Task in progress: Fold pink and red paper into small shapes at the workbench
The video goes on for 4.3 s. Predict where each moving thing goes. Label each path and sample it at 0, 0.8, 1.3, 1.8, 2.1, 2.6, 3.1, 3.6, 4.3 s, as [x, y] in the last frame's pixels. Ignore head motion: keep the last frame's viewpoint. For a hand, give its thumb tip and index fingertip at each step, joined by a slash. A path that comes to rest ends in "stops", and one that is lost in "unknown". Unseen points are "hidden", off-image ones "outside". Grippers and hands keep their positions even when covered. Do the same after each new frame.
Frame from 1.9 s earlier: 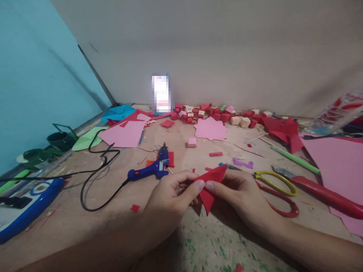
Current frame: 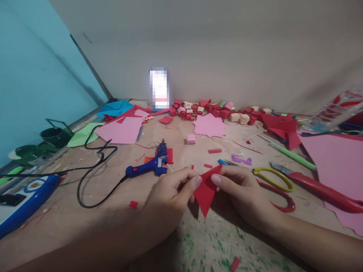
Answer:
folded red paper: [206, 192] [210, 198] [212, 202] [209, 200] [209, 203] [203, 196] [202, 193] [197, 185] [214, 186]
left hand: [199, 177]/[200, 190] [204, 183]/[197, 202] [208, 188]/[204, 206] [205, 183]/[202, 202] [211, 185]/[204, 202] [206, 178]/[200, 195] [200, 178]/[194, 196] [196, 170]/[191, 188] [202, 188]/[204, 188]
right hand: [210, 175]/[209, 188] [210, 175]/[215, 188] [218, 163]/[222, 180] [214, 171]/[219, 185] [208, 174]/[212, 186] [203, 180]/[203, 193] [199, 189]/[209, 204] [197, 190]/[210, 209] [211, 166]/[209, 198]

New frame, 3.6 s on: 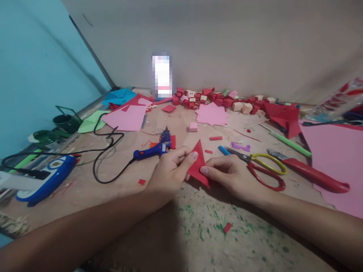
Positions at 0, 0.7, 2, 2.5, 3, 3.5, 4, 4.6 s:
folded red paper: [198, 165] [213, 166] [210, 178] [205, 167] [190, 166] [190, 151] [206, 160] [202, 165]
left hand: [197, 153]/[193, 168] [202, 167]/[204, 168] [208, 166]/[194, 177] [204, 160]/[195, 174] [193, 146]/[185, 159] [190, 143]/[191, 149] [221, 195]/[216, 186] [202, 159]/[202, 163]
right hand: [199, 169]/[209, 185] [212, 148]/[209, 175] [211, 153]/[213, 164] [205, 164]/[210, 176] [201, 168]/[202, 184] [208, 161]/[203, 182] [210, 158]/[215, 174] [206, 159]/[205, 171]

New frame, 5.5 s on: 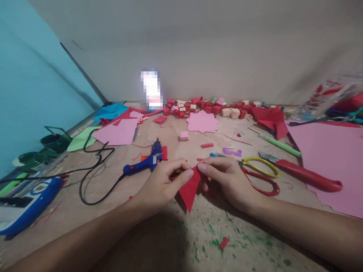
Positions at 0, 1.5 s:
folded red paper: [190, 188] [192, 178]
left hand: [195, 171]/[195, 183] [188, 165]/[187, 179]

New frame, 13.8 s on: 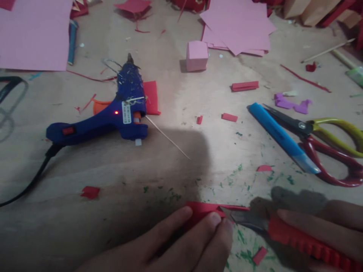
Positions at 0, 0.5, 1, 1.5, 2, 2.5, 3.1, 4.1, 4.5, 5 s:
folded red paper: hidden [216, 215] [245, 249] [216, 248] outside hidden [286, 155] [259, 175] hidden [265, 187]
thin red paper strip: [235, 208] hidden hidden hidden hidden hidden [184, 101] hidden hidden hidden

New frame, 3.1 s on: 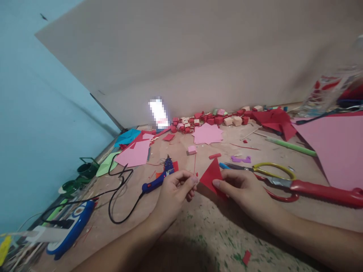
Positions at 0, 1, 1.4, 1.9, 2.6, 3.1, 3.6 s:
folded red paper: [212, 178] [204, 184] [207, 186] [208, 188] [207, 182] [208, 180] [210, 197]
left hand: [200, 175]/[196, 185] [207, 187]/[201, 192] [210, 192]/[197, 199] [207, 184]/[200, 184] [215, 200]/[209, 190] [205, 189]/[207, 193] [208, 188]/[203, 182]
right hand: [211, 180]/[219, 193] [201, 201]/[196, 178] [206, 188]/[205, 194] [208, 186]/[205, 187] [206, 186]/[199, 183] [205, 189]/[200, 186] [205, 193]/[201, 201]

